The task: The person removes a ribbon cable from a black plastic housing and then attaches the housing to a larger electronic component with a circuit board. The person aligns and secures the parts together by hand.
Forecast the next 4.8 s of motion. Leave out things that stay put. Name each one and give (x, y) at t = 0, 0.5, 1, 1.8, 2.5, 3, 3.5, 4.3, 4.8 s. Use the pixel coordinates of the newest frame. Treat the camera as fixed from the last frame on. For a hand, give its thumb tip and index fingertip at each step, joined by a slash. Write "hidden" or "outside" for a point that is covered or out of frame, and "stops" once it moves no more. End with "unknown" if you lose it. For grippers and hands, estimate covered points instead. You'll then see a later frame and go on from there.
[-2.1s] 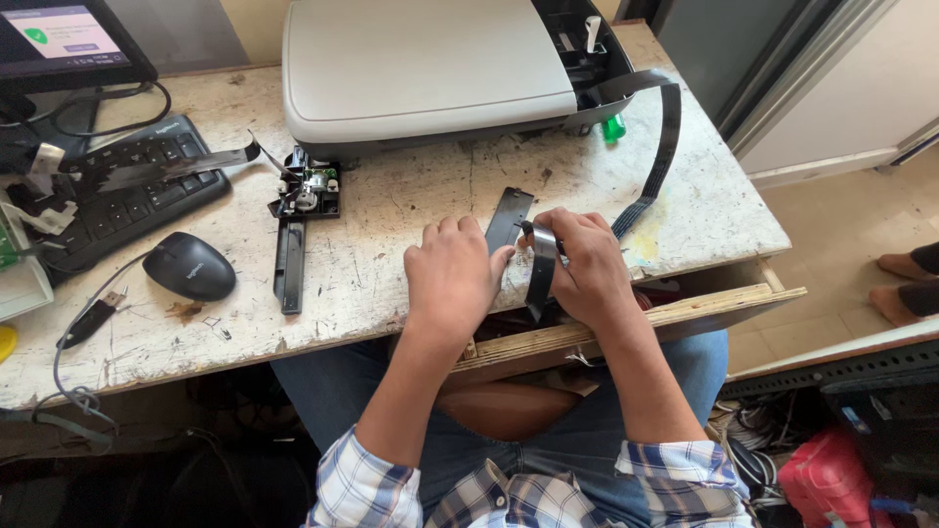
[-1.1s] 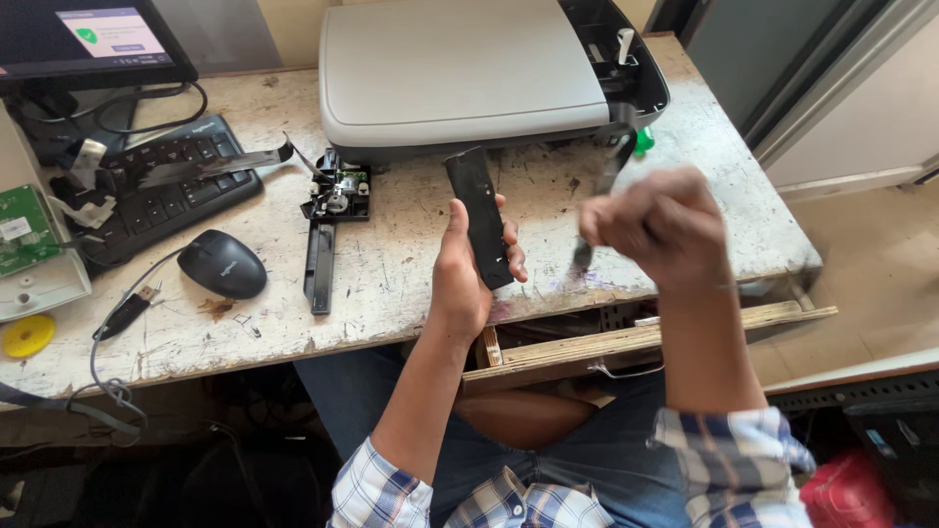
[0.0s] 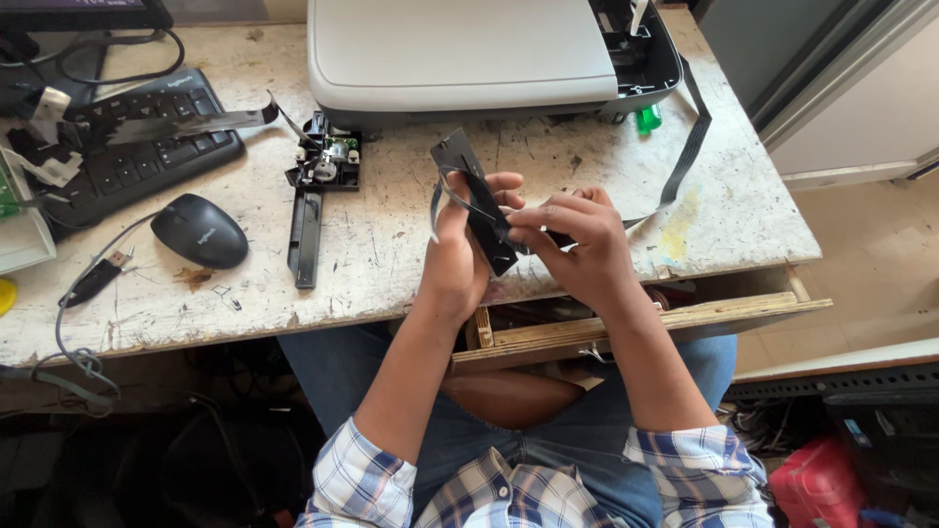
long black ribbon cable: (628, 223) (621, 223) (602, 223) (616, 244) (617, 244) stops
left hand: (452, 179)/(511, 182) (418, 183)/(496, 207) (418, 182)/(490, 215) (421, 183)/(491, 210) (427, 187)/(489, 194) (444, 186)/(481, 173) (486, 248)/(499, 211) (480, 261)/(468, 197) (479, 259)/(467, 209)
right hand: (512, 234)/(517, 224) (511, 264)/(506, 252) (496, 269)/(497, 261) (496, 274)/(494, 261) (494, 268)/(508, 251) (491, 261)/(483, 217) (492, 260)/(502, 239) (502, 273)/(510, 241) (504, 271)/(518, 243)

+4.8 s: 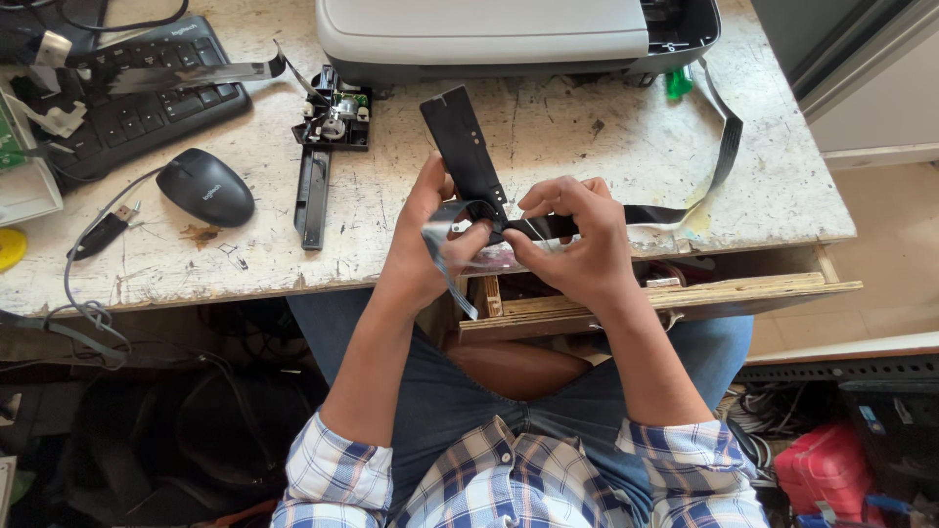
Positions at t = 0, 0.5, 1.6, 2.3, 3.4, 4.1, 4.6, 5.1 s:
flat black plastic housing: (469, 161) (461, 167) (450, 166) (457, 176) (462, 178) (467, 178) (473, 173) (480, 176)
long black ribbon cable: (640, 214) (636, 219) (643, 223) (642, 219) (647, 189) (635, 200) (633, 197) (628, 197)
left hand: (488, 224)/(477, 170) (481, 229)/(472, 162) (482, 217)/(457, 155) (484, 222)/(470, 182) (482, 222)/(480, 187) (479, 200)/(482, 172) (474, 196)/(475, 174) (477, 200)/(477, 178)
right hand: (513, 237)/(529, 208) (513, 239)/(525, 214) (511, 229)/(523, 222) (514, 229)/(522, 223) (516, 230)/(523, 221) (514, 238)/(520, 221) (512, 241)/(520, 222) (504, 244)/(515, 232)

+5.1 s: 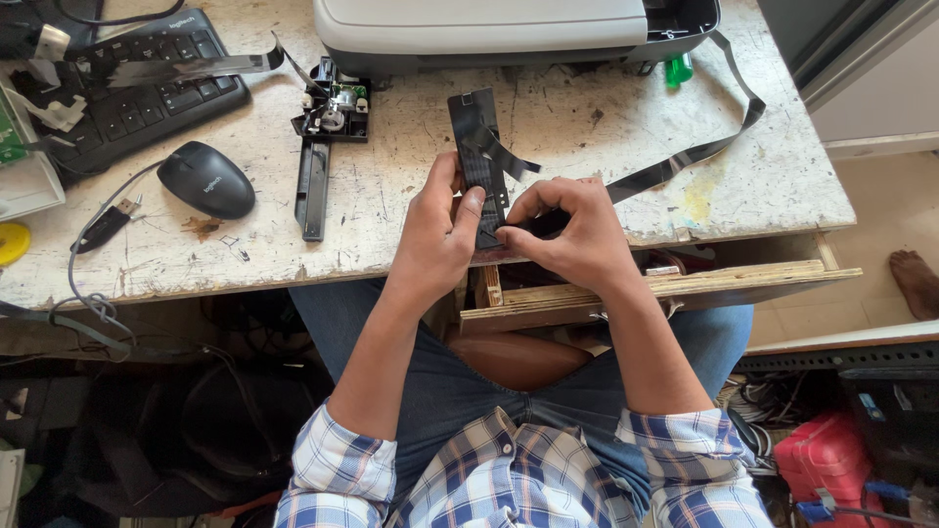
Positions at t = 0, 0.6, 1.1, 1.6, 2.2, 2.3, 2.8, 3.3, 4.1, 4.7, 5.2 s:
flat black plastic housing: (480, 167) (484, 166) (486, 166) (487, 166) (511, 171) (524, 159) (530, 153) (483, 147) (479, 165) (533, 189) (543, 167)
long black ribbon cable: (628, 186) (632, 185) (630, 185) (626, 184) (628, 184) (632, 186) (643, 186) (647, 224) (650, 212) (672, 202) (641, 197)
left hand: (477, 190)/(477, 169) (488, 213)/(484, 155) (495, 224)/(478, 140) (525, 235)/(484, 148) (502, 232)/(506, 144) (498, 241)/(510, 147) (495, 226)/(499, 152) (499, 210)/(478, 167) (485, 233)/(484, 174) (489, 232)/(525, 182) (494, 229)/(521, 172)
right hand: (504, 234)/(516, 222) (506, 231)/(519, 224) (507, 231)/(518, 219) (508, 239)/(526, 222) (511, 221)/(516, 183) (519, 214)/(532, 196) (502, 211)/(531, 177) (504, 222)/(512, 210) (513, 220)/(518, 217) (532, 225)/(530, 220) (532, 229)/(517, 209)

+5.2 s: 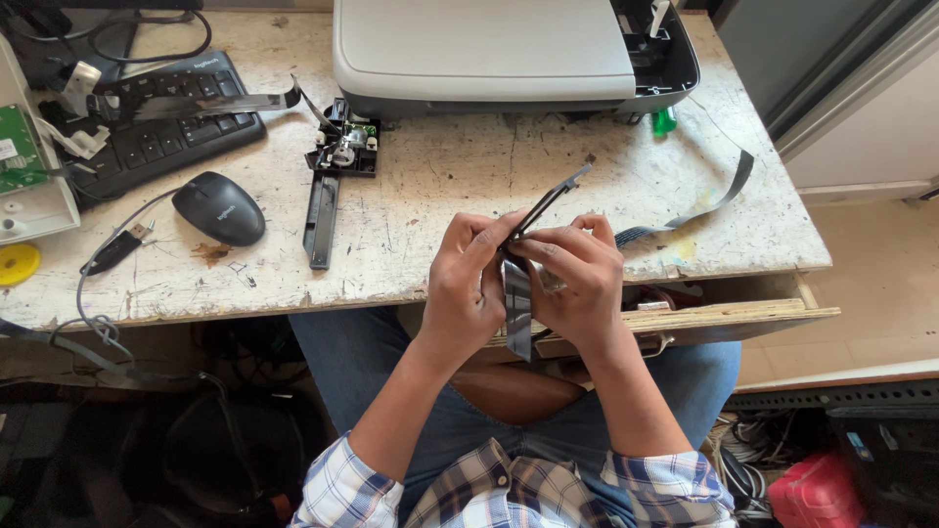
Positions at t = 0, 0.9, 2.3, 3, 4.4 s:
flat black plastic housing: (543, 205) (531, 196) (513, 178) (497, 177) (495, 176)
long black ribbon cable: (634, 235) (630, 223) (639, 221) stops
left hand: (495, 262)/(523, 210) (494, 260)/(519, 202) (499, 251)/(503, 187) (498, 242)/(488, 171) (500, 237)/(482, 165)
right hand: (531, 262)/(518, 243) (527, 251)/(524, 235) (530, 243)/(536, 231) (536, 242)/(528, 230) (531, 260)/(520, 255)

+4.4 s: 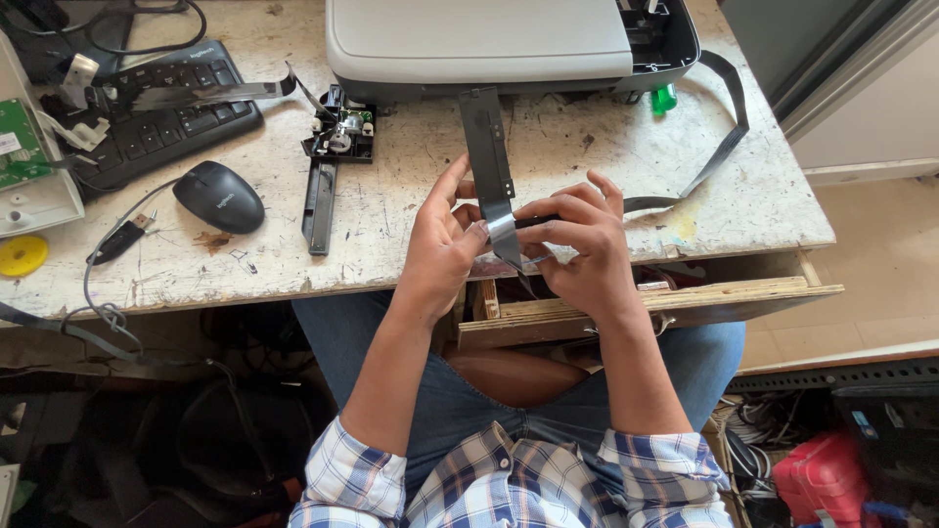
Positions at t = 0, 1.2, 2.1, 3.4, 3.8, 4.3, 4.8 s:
flat black plastic housing: (489, 161) (531, 168) (516, 161) (512, 162) (494, 155) (494, 169) (497, 164)
long black ribbon cable: (640, 204) (642, 218) (637, 238) (633, 231) (636, 229) (632, 222) (635, 221)
left hand: (494, 222)/(476, 151) (499, 245)/(509, 172) (510, 235)/(499, 166) (510, 235)/(497, 178) (494, 211)/(488, 170) (487, 185)/(496, 191) (496, 183)/(490, 184)
right hand: (526, 246)/(515, 240) (541, 200)/(545, 189) (522, 223)/(523, 208) (517, 217)/(538, 204) (511, 241)/(518, 216) (514, 248)/(521, 233) (512, 239)/(527, 227)

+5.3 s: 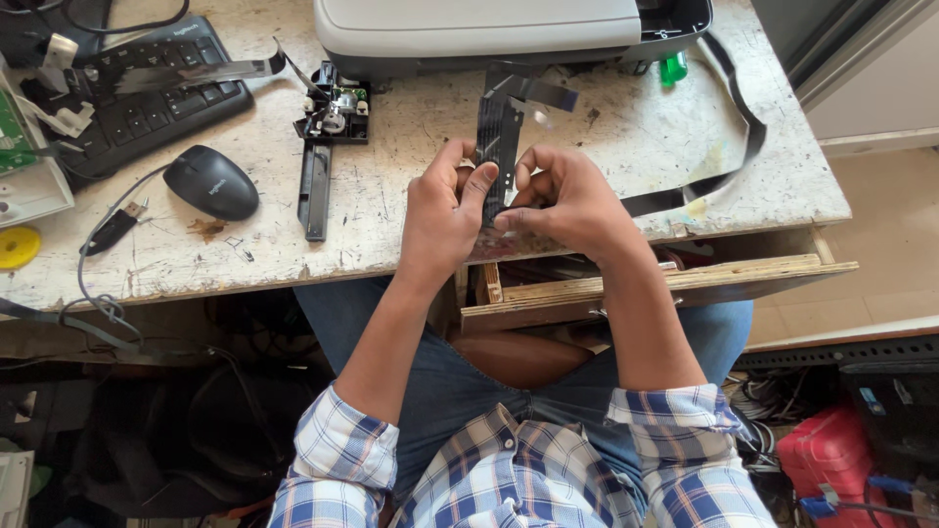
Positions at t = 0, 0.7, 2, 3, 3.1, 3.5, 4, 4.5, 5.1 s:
flat black plastic housing: (500, 144) (493, 136) (481, 125) (471, 116) (470, 114) (484, 116) (479, 115) (487, 120) (506, 127)
left hand: (495, 164)/(490, 156) (485, 173)/(487, 161) (482, 168)/(479, 144) (472, 167)/(479, 148) (471, 169)/(480, 152) (491, 175)/(483, 143) (482, 175)/(485, 163) (476, 163)/(480, 174) (483, 161)/(497, 166)
right hand: (500, 223)/(521, 193) (511, 211)/(526, 180) (507, 201)/(517, 177) (496, 199)/(505, 176) (494, 199)/(502, 178) (498, 197)/(508, 180) (505, 196)/(521, 186) (497, 203)/(512, 184) (490, 204)/(520, 183)

